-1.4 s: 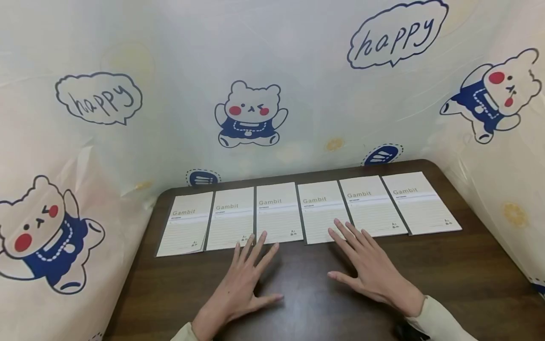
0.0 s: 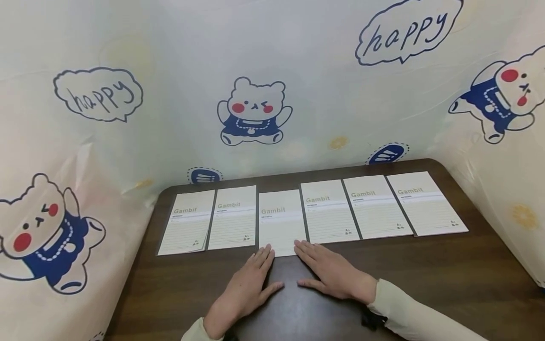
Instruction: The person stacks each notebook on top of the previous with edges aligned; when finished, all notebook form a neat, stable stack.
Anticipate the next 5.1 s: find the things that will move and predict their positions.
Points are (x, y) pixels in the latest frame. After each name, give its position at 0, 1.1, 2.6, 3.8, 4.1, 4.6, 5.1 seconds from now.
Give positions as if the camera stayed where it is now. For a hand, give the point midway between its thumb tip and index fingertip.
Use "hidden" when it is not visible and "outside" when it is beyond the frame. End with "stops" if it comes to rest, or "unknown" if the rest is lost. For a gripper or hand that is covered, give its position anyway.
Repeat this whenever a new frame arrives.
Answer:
white Gambit notebook: (282, 222) (283, 236) (327, 215) (330, 210) stops
left hand: (271, 267) (244, 252) (295, 232) (299, 227) (299, 227) (276, 234) (226, 237)
right hand: (288, 265) (306, 252) (343, 226) (345, 224) (342, 224) (313, 229) (270, 247)

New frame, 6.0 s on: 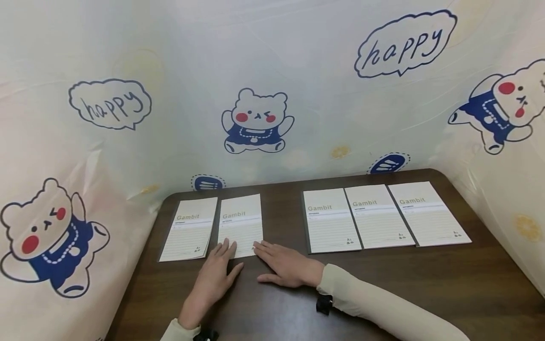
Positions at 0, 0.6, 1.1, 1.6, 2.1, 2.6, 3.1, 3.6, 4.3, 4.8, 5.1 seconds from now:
white Gambit notebook: (240, 225) (254, 237) (256, 238) (257, 240) (261, 249) (279, 236) (316, 224) (330, 218) stops
left hand: (231, 255) (246, 271) (232, 260) (218, 257) (224, 266) (245, 253) (283, 237) (298, 230) (299, 231) (299, 231) (294, 231)
right hand: (247, 264) (265, 276) (271, 261) (278, 252) (277, 258) (296, 244) (332, 232) (347, 228) (347, 231) (347, 231) (342, 226)

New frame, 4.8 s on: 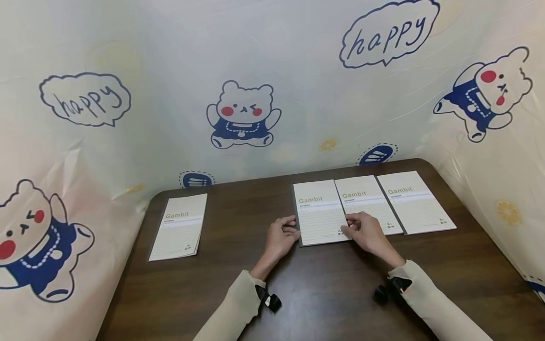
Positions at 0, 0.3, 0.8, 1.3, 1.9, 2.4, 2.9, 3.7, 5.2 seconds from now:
white Gambit notebook: (179, 226) (179, 226) (179, 226) (179, 226) (182, 225) (184, 227) (203, 231) (244, 240) (264, 235)
left hand: (290, 225) (285, 224) (240, 237) (170, 244) (163, 251) (172, 256) (191, 259) (234, 275) (231, 253)
right hand: (337, 222) (332, 218) (286, 231) (235, 258) (196, 265) (196, 264) (216, 269) (263, 278) (281, 247)

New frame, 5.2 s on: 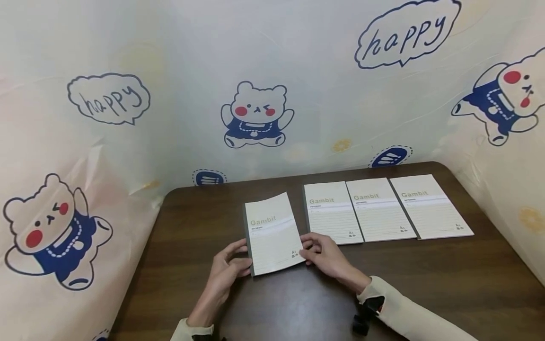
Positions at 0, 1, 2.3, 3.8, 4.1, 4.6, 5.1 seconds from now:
white Gambit notebook: (274, 234) (332, 210) (334, 212) (338, 213) stops
white Gambit notebook: (381, 208) (381, 208) (381, 208) (381, 211) (385, 224) (390, 236) (392, 238)
left hand: (241, 250) (299, 222) (300, 224) (377, 257) (381, 272) (388, 277) (366, 249)
right hand: (291, 247) (348, 224) (352, 227) (389, 248) (395, 263) (407, 266) (422, 259)

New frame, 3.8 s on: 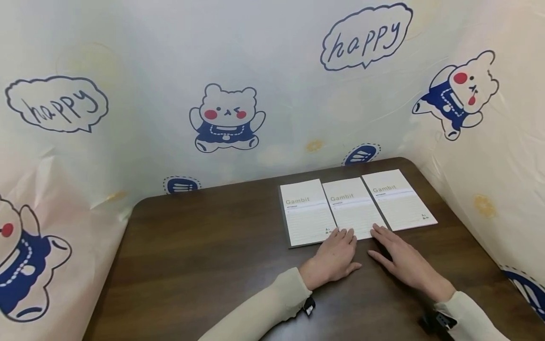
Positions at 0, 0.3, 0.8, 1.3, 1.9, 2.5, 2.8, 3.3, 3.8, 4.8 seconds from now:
white Gambit notebook: (354, 207) (359, 219) (364, 231) (365, 233) (372, 238) (351, 220) (330, 213) (309, 208) stops
left hand: (352, 253) (357, 267) (363, 271) (341, 246) (343, 254) (322, 239) (302, 232) (280, 227) (278, 229) (289, 219)
right hand: (364, 243) (369, 257) (380, 259) (394, 250) (397, 260) (375, 241) (350, 230) (327, 223) (325, 227) (356, 221)

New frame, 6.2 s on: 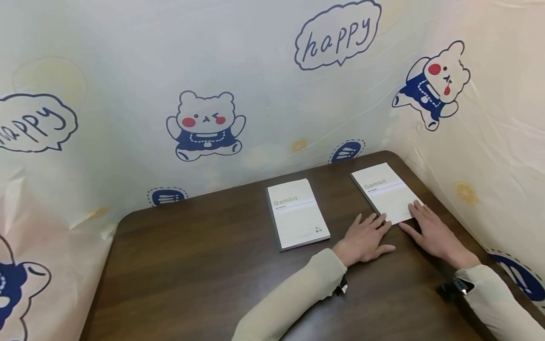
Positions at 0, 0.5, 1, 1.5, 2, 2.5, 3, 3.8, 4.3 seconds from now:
white Gambit notebook: (388, 192) (381, 202) (370, 220) (366, 231) (367, 232) (369, 241) (371, 237) (322, 210) (300, 209)
left hand: (387, 236) (374, 246) (356, 266) (351, 272) (339, 246) (336, 252) (337, 250) (293, 227) (271, 228)
right hand: (398, 215) (390, 229) (377, 250) (374, 262) (393, 248) (389, 255) (388, 252) (338, 216) (315, 213)

